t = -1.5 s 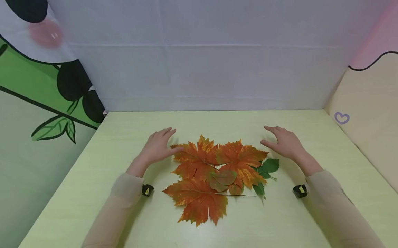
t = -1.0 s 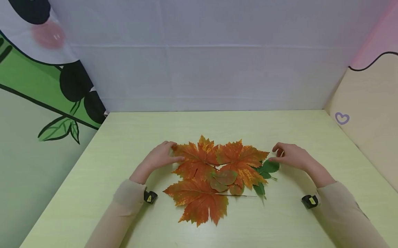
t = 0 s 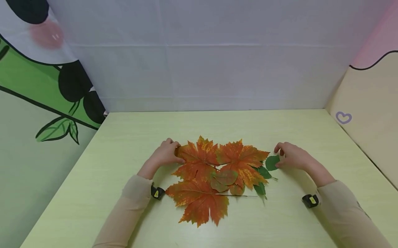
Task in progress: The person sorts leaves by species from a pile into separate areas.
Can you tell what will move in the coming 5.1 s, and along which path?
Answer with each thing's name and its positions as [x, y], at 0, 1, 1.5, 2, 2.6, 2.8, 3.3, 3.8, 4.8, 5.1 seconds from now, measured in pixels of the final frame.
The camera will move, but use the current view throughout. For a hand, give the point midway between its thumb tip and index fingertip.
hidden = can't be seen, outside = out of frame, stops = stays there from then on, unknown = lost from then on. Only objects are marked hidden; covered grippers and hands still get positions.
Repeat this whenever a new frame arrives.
small green leaf: [272, 163] [273, 158] [272, 154] [276, 140] [294, 123] [300, 123] [305, 123] stops
right hand: [269, 160] [265, 160] [266, 157] [277, 138] [293, 125] [299, 125] [304, 125] [301, 124] [264, 169] [263, 177]

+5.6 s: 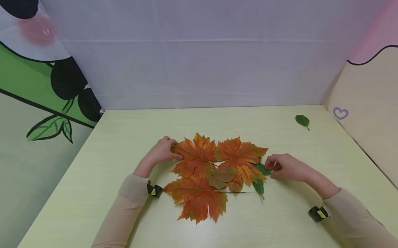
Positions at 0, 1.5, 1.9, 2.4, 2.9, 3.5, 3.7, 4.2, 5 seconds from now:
small green leaf: [263, 169] [288, 123] [290, 119] stops
small green leaf: hidden [262, 147] [262, 147] [262, 147] [262, 147] [262, 148] [263, 149] [266, 145] [275, 123]
right hand: [262, 172] [288, 127] [290, 125] [290, 125] [278, 127] [258, 142] [259, 144] [265, 144] [274, 126]

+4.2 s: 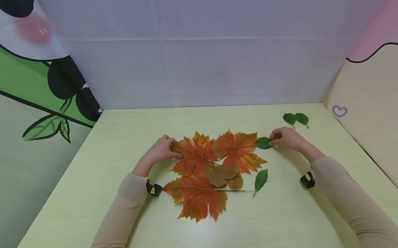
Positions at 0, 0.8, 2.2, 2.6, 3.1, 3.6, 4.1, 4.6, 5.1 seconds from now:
small green leaf: [264, 143] [273, 122] [276, 119] stops
narrow green leaf: [261, 179] [261, 179] [261, 179] [261, 179] [259, 182] [262, 180] [266, 174] [270, 172] [275, 154]
right hand: [263, 143] [272, 125] [269, 139] [263, 160] [254, 181] [256, 184] [262, 179] [266, 176] [274, 158]

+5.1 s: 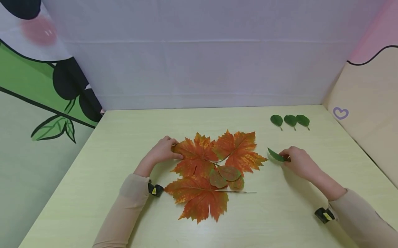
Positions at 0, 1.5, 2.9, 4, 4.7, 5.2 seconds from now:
narrow green leaf: [276, 156] [265, 121] stops
small orange leaf: [230, 173] [230, 173] [230, 173] [230, 173] [249, 150] [265, 143]
right hand: [275, 159] [262, 124] [230, 151] [215, 166] [243, 151] [263, 145]

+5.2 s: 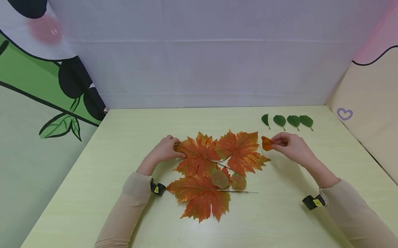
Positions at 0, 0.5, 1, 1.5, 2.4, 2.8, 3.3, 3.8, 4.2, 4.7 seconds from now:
small orange leaf: [267, 143] [289, 136] [305, 138] [320, 139] stops
small orange leaf: [238, 182] [238, 182] [238, 182] [238, 182] [238, 182] [238, 182] [238, 182] [238, 182] [241, 181] [253, 173]
right hand: [265, 145] [288, 139] unknown

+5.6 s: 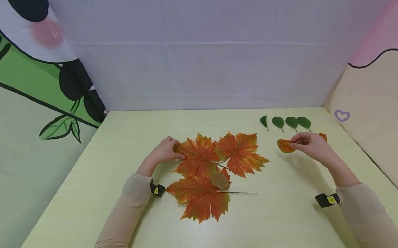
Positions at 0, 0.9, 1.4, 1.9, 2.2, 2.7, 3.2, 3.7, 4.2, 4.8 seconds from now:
small orange leaf: [285, 145] [301, 140] stops
small orange leaf: [220, 180] [220, 180] [220, 180] [220, 180] [220, 180] [218, 178] [219, 179] [228, 171] [247, 158] [270, 142]
right hand: [283, 144] [299, 141] [301, 141] [265, 142] [236, 156] [210, 185] [212, 186] [220, 172] [236, 159] [268, 142]

